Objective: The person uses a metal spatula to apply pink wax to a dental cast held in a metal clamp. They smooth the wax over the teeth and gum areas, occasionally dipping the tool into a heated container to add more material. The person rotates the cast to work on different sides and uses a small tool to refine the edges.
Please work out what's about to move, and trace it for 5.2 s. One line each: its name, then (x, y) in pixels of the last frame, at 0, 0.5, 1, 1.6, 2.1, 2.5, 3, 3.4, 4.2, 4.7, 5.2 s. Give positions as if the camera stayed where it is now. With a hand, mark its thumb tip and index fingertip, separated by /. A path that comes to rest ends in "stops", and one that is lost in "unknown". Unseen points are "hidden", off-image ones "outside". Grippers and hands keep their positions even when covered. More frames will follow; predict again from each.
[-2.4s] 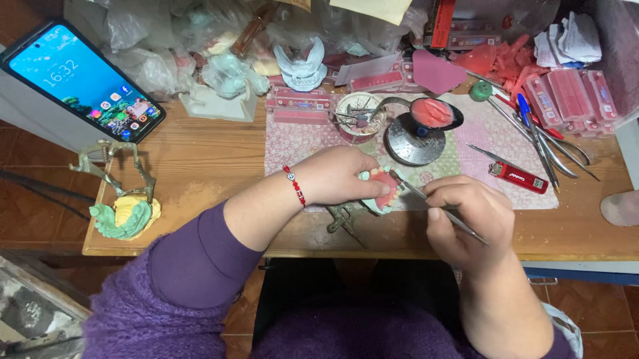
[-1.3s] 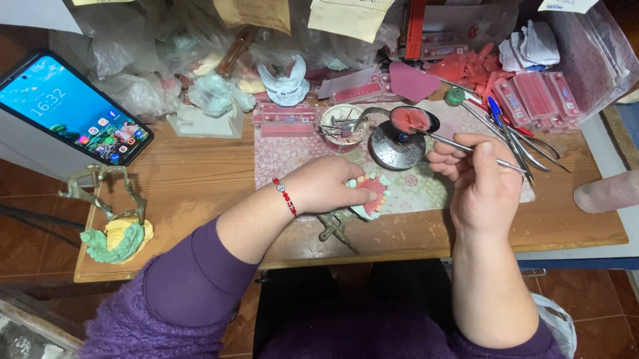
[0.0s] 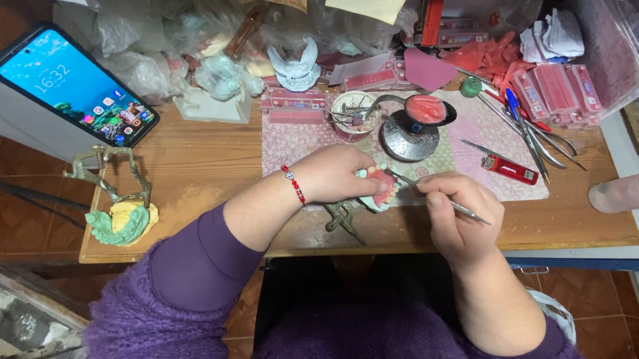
metal wax spatula: (439, 196) (416, 212) (421, 211) (492, 139) (485, 140) (495, 135) (491, 134) (484, 129) (500, 156) (469, 150) (469, 150)
right hand: (429, 188)/(421, 188) (398, 212)/(400, 201) (404, 209)/(402, 198) (512, 133)/(491, 130) (508, 134)/(482, 128) (510, 134)/(492, 120) (507, 129)/(484, 118) (496, 126)/(478, 113) (531, 145)/(498, 148) (474, 145)/(458, 134) (475, 144)/(459, 133)

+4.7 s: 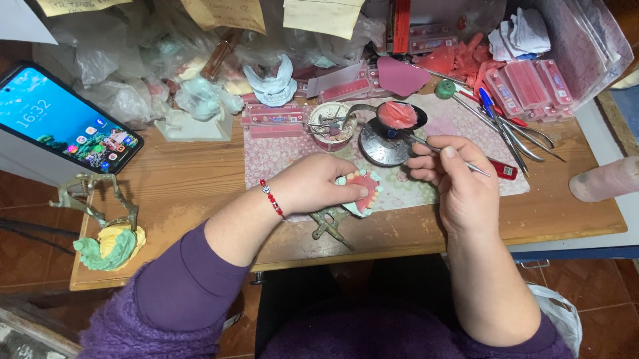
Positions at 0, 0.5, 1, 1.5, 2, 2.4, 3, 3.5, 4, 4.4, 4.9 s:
right hand: (449, 148)/(434, 138) (451, 147)/(435, 138) (451, 147)/(435, 138) (451, 148)/(435, 138) (452, 148)/(437, 138) (451, 147)/(436, 138) (462, 151)/(444, 147) (467, 144)/(451, 137) stops

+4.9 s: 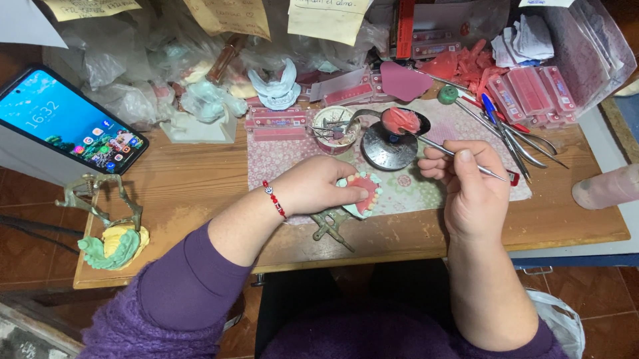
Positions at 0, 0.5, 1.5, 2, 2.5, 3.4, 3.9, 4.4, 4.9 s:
metal wax spatula: (453, 155) (454, 178) (428, 213) (461, 153) (457, 154) (433, 203) (410, 218) (422, 214) (458, 209)
right hand: (467, 151)/(451, 143) (467, 178)/(452, 171) (420, 212)/(419, 208) (477, 150)/(459, 145) (470, 150)/(455, 145) (435, 204)/(422, 198) (400, 222)/(393, 210) (415, 213)/(407, 208) (444, 208)/(436, 196)

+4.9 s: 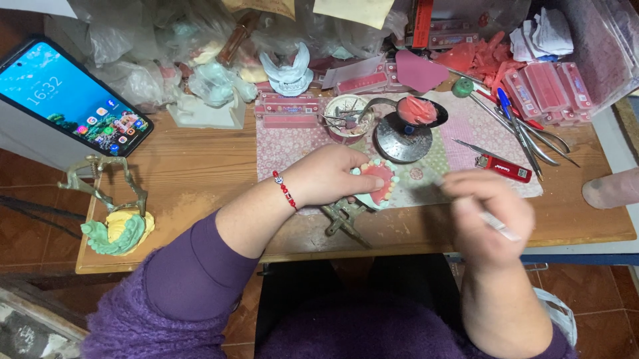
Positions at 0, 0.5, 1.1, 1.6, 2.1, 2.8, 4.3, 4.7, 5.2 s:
metal wax spatula: (472, 204) (477, 145) (478, 148) (458, 196) (453, 199) (452, 198) (481, 145) (475, 146) (472, 189)
right hand: (457, 202)/(450, 190) (491, 143)/(473, 136) (492, 148)/(476, 138) (458, 199)/(451, 189) (448, 204)/(444, 198) (452, 205)/(450, 196) (498, 140)/(480, 135) (488, 142)/(473, 137) (490, 185)/(472, 185)

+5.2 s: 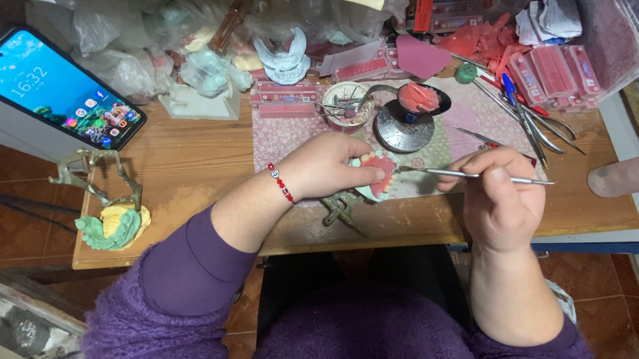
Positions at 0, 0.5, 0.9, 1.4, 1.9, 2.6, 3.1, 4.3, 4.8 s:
metal wax spatula: (475, 176) (468, 179) (465, 184) (466, 183) (459, 196) (498, 126) (485, 129) (460, 200) (444, 223)
right hand: (495, 171)/(476, 171) (471, 177)/(463, 168) (462, 188)/(454, 178) (463, 185)/(456, 177) (452, 198)/(440, 193) (509, 122)/(492, 114) (498, 121)/(479, 118) (457, 203)/(451, 194) (434, 227)/(427, 220)

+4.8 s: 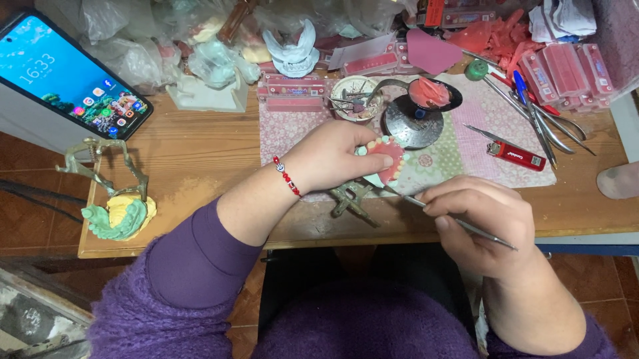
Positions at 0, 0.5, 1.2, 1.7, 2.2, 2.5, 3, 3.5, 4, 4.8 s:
metal wax spatula: (450, 217) (501, 128) (461, 203) (436, 225) (437, 229) (436, 230) (434, 229) (454, 222) (476, 171) (451, 178)
pink-waxed dental cast on metal clamp: (379, 165) (379, 164) (377, 159) (378, 159) (378, 158) (378, 158) (378, 159) (379, 162) (385, 185) (395, 192)
left hand: (381, 163)/(374, 162) (381, 162)/(374, 161) (380, 155)/(372, 159) (380, 155)/(375, 159) (384, 157)/(371, 161) (383, 158)/(372, 162) (384, 160)/(374, 162) (382, 160)/(378, 161) (388, 185)/(385, 158) (370, 211)/(342, 122)
right hand: (440, 221)/(433, 215) (517, 118)/(486, 114) (457, 201)/(444, 193) (426, 224)/(422, 215) (425, 228)/(414, 216) (426, 227)/(414, 219) (422, 226)/(410, 215) (444, 219)/(439, 214) (457, 179)/(454, 168) (420, 185)/(449, 178)

